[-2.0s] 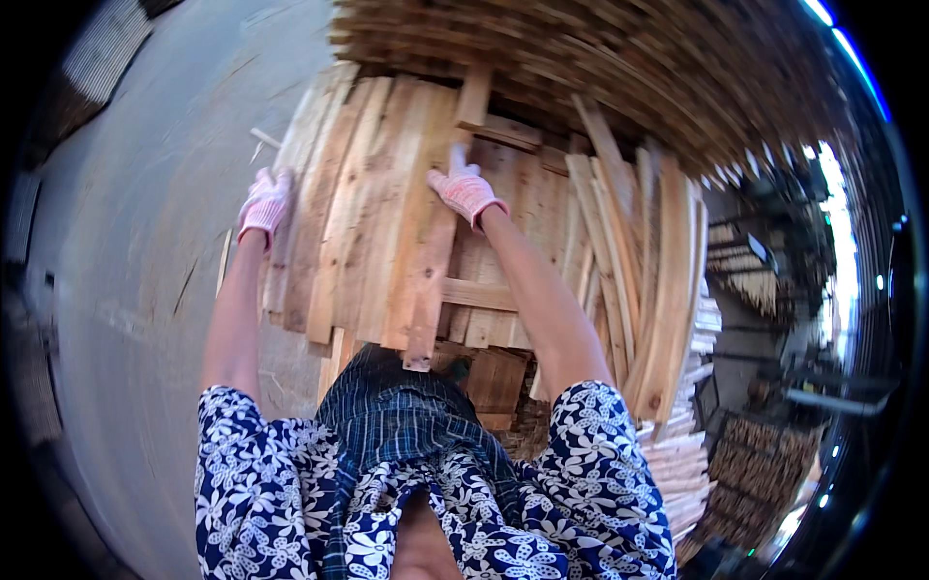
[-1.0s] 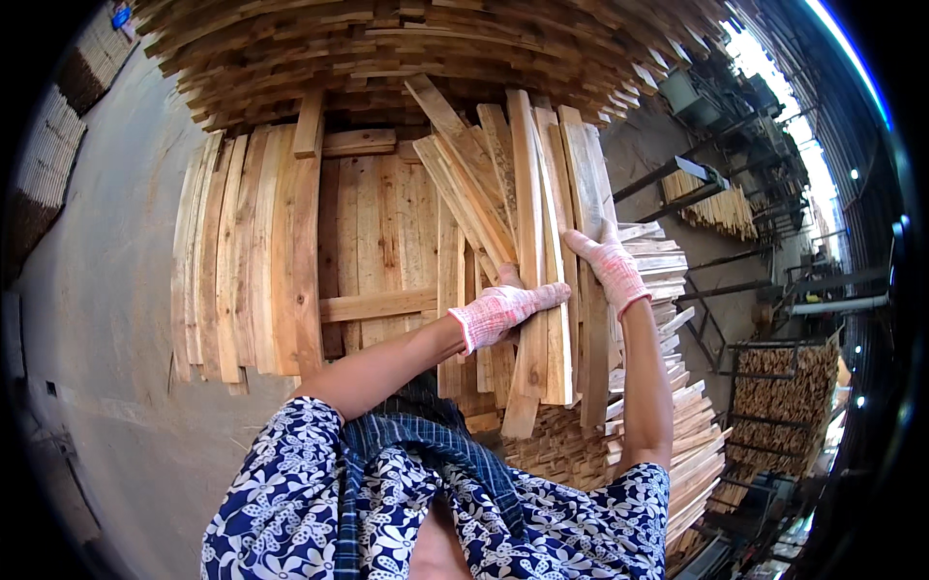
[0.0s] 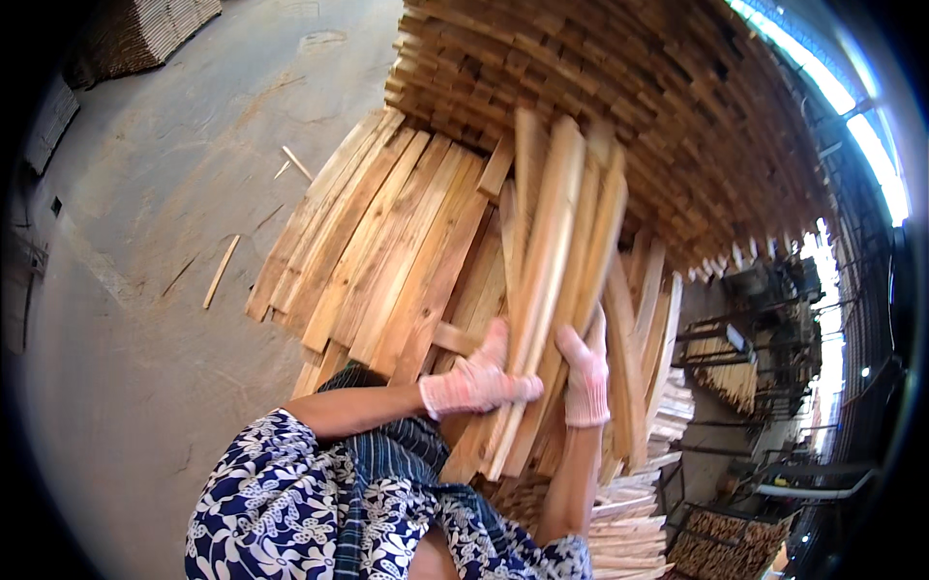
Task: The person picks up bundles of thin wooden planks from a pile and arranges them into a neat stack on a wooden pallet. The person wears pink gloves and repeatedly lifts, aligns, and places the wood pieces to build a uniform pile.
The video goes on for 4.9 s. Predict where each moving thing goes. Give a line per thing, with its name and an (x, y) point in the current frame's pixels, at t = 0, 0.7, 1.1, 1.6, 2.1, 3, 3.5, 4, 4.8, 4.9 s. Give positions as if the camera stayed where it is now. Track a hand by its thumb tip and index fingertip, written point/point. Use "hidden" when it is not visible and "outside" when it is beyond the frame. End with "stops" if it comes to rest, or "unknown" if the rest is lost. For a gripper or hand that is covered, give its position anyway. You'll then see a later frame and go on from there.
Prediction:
bundle of thin wooden planks: (549, 290) (367, 286) (370, 290) (377, 280) (375, 281) (345, 281) (346, 286) (367, 275) (356, 279) (352, 277)
grey knotted wooden plank: hidden (455, 317) (498, 333) (481, 345) (466, 318) (504, 304) (463, 294) stops
orange-brown wooden plank: hidden (526, 349) (526, 349) (506, 280) (475, 284) (446, 268) stops
narrow pale wooden plank: hidden hidden hidden hidden hidden hidden (544, 347) (551, 356) (488, 305) (481, 306)
left hand: (535, 387)/(500, 320) (373, 297)/(343, 271) (375, 296)/(334, 267) (373, 295)/(337, 263) (372, 302)/(340, 271) (337, 314)/(304, 260) (328, 299)/(300, 259) (386, 315)/(368, 260) (364, 289)/(337, 241) (354, 286)/(327, 244)
right hand: (564, 327)/(582, 294) (445, 304)/(474, 285) (488, 313)/(528, 275) (486, 306)/(528, 271) (462, 277)/(493, 249) (511, 271)/(531, 248) (522, 295)/(541, 270) (539, 339)/(573, 311) (492, 262)/(524, 243) (488, 253)/(515, 228)

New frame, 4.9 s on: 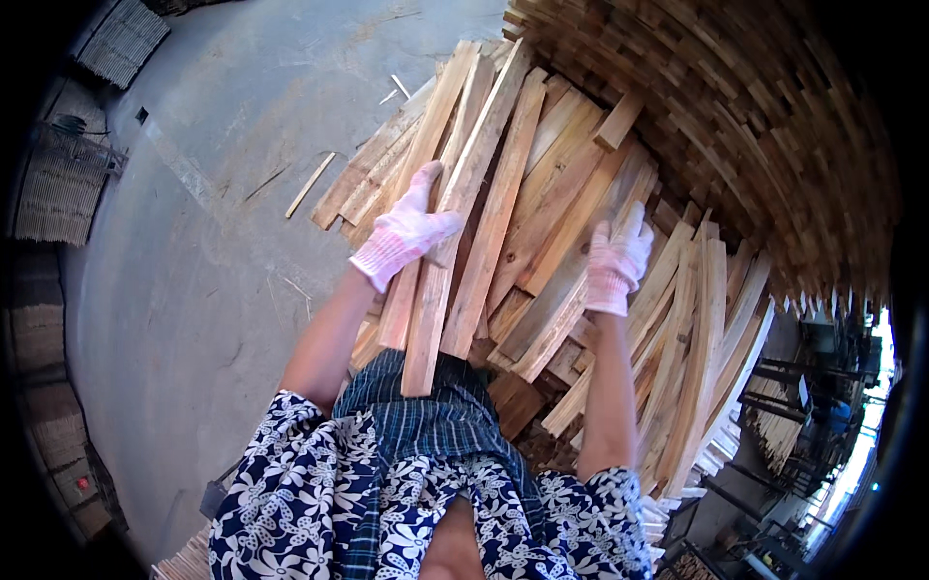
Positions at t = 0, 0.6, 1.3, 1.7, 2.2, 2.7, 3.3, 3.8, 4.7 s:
bundle of thin wooden planks: (454, 210) (490, 229) (477, 207) (471, 200) (475, 200) (479, 207) (521, 226) (543, 257) (431, 172)
tan wooden plank: (493, 210) (499, 240) (609, 316) (596, 301) stops
thin pale wooden slat: hidden hidden hidden hidden hidden hidden (520, 235) (550, 274) (625, 312)
left hand: (456, 220)/(435, 168) (482, 239)/(462, 184) (483, 209)/(472, 162) (480, 202)/(468, 158) (482, 199)/(468, 156) (490, 210)/(468, 150) (542, 216)/(520, 181) (540, 231)/(532, 215) (444, 195)/(438, 142)
right hand: (606, 224)/(641, 206) (503, 164)/(539, 146) (601, 285)/(635, 267) (600, 267)/(625, 253) (610, 312)/(634, 304) (637, 331)/(647, 311) (635, 322)/(658, 299) (543, 254)/(571, 220) (632, 307)/(640, 288)

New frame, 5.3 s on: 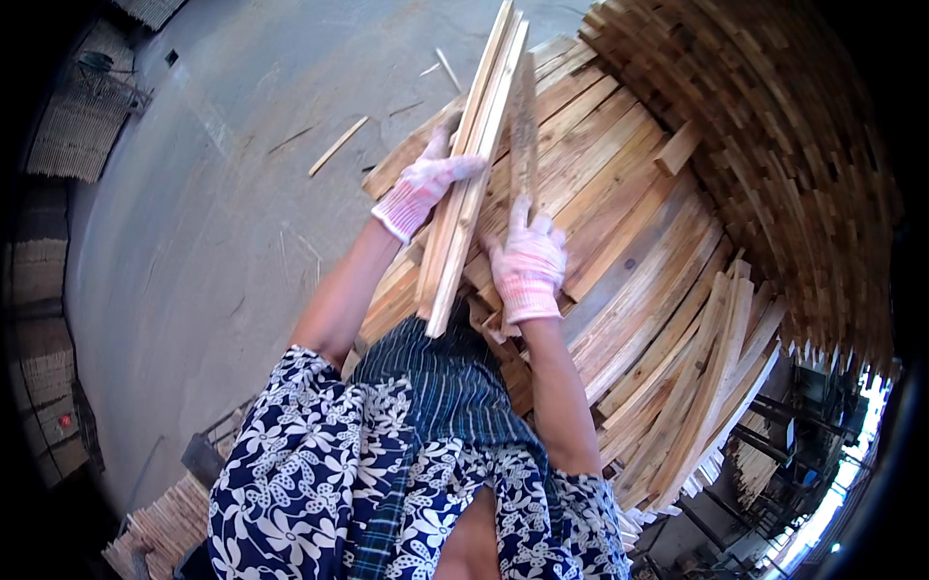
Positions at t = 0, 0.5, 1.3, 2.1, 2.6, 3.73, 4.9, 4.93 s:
bundle of thin wooden planks: (470, 167) (512, 201) (404, 296) (433, 279) (408, 308) (416, 286) (383, 268) (378, 277)
brown wooden slats: hidden hidden (600, 132) (612, 128) (610, 97) (623, 110) stops
left hand: (483, 167)/(456, 120) (520, 198)/(483, 164) (429, 299)/(435, 295) (471, 307)/(485, 311) (442, 323)/(449, 319) (464, 311)/(447, 295) (449, 293)/(434, 282) (441, 300)/(433, 294)
right hand: (507, 238)/(535, 210) (518, 250)/(541, 209) (636, 218)/(650, 185) (660, 219)/(684, 199) (667, 190)/(686, 168) (429, 102)/(463, 100) (491, 146)/(491, 124) (515, 163)/(514, 138)

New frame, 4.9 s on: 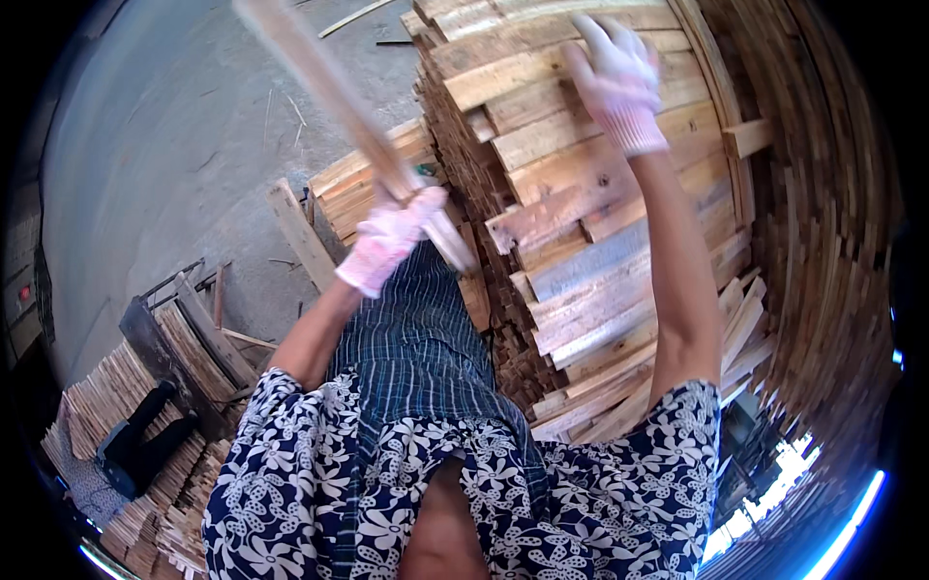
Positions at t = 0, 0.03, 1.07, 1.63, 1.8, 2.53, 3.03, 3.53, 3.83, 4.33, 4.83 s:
bundle of thin wooden planks: (370, 145) (361, 156) (404, 199) (423, 161) (464, 93) (540, 112) (533, 112) (545, 147) stops
brown wooden slats: (723, 94) (723, 94) (723, 94) (723, 94) (723, 94) (723, 94) (723, 94) (714, 65) (705, 74) (747, 124) (747, 124)
bundle of yellowish wooden planks: hidden hidden hidden hidden hidden hidden hidden (698, 370) (698, 370) (698, 370) (658, 358)
left hand: (450, 198)/(432, 179) (438, 204)/(425, 194) (424, 204)/(442, 211) (443, 160)/(459, 173) (500, 158)/(507, 144) (500, 124)/(560, 88) (504, 109)/(548, 101) outside outside outside (669, 378)/(675, 321)
right hand: (573, 40)/(581, 18) (595, 72)/(603, 46) (674, 248)/(694, 235) (514, 277)/(534, 213) (506, 293)/(547, 214) (578, 279)/(602, 240) (567, 285)/(588, 250) (723, 201)/(751, 188) (721, 191)/(744, 188) (731, 210)/(759, 197) (634, 389)/(667, 406)

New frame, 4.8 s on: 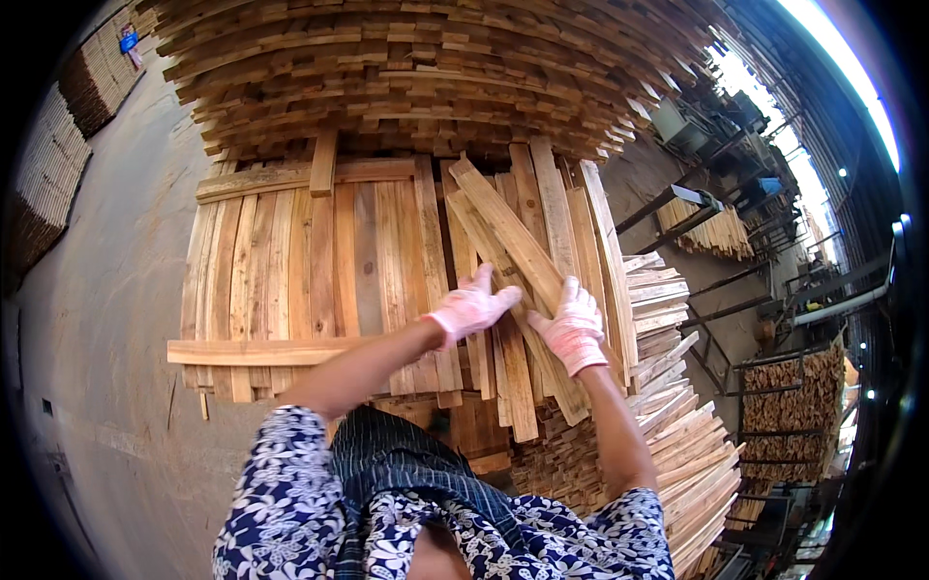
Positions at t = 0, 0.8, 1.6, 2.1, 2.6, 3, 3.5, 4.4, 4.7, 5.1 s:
bundle of yellowish wooden planks: (515, 283) (529, 288) (422, 281) (307, 283) (310, 289) (320, 281) (313, 281) (307, 293) (329, 296) (315, 292)
wooden plank with grey end: hidden hidden hidden (258, 302) (235, 304) (223, 284) (223, 284) (223, 284) (223, 284) (236, 287)
left hand: (512, 292)/(476, 264) (536, 288)/(491, 258) (407, 279)/(403, 256) (268, 269)/(256, 260) (253, 300)/(228, 265) (266, 271)/(241, 232) (312, 284)/(280, 249) (332, 278)/(299, 242) (266, 255)/(262, 242) (232, 276)/(230, 268)
right hand: (531, 317)/(567, 281) (552, 313)/(534, 301) (415, 317)/(448, 261) (298, 272)/(324, 229) (307, 282)/(329, 242) (337, 287)/(355, 252) (325, 260)/(345, 219) (335, 235)/(341, 213) (336, 266)/(354, 229) (314, 262)/(343, 221)

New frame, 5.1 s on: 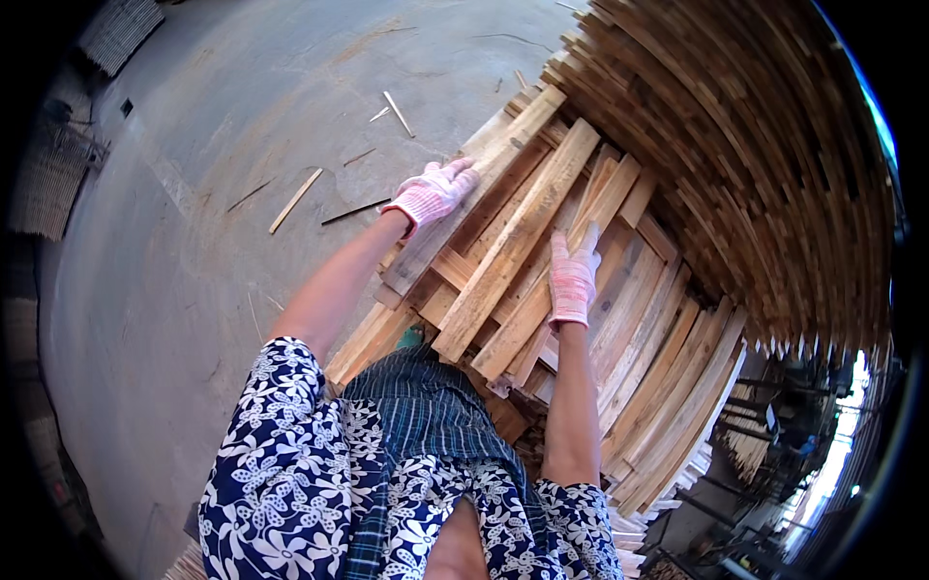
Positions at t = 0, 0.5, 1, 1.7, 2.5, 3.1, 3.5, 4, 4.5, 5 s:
bundle of yellowish wooden planks: (552, 268) (501, 232) (510, 212) stops
wooden plank with grey end: (467, 188) (473, 187) (492, 184) stops
light tan wooden plank: hidden hidden (541, 264) (527, 224) stops
bundle of mixed wooden planks: hidden (684, 401) (684, 401) (684, 401) (674, 410) (668, 396) (678, 406) (709, 406) (585, 293) (588, 310)
pair of long wooden planks: hidden hidden hidden hidden hidden hidden (643, 368) (551, 269) (536, 259) (513, 252)
left hand: (471, 176)/(462, 162) (490, 186)/(470, 166) (482, 189)/(456, 167) (592, 367)/(605, 333) (653, 394)/(657, 356) (660, 382)/(654, 342) (657, 383)/(658, 332) (563, 284)/(572, 220) (548, 265)/(561, 229) (499, 220)/(484, 178)
right hand: (553, 235)/(596, 225) (509, 201)/(558, 185) (540, 234)/(570, 215) (698, 400)/(713, 397) (693, 423)/(676, 406) (678, 399)/(684, 395) (685, 399)/(679, 395) (704, 417)/(705, 391) (598, 280)/(610, 268) (580, 291)/(625, 267)

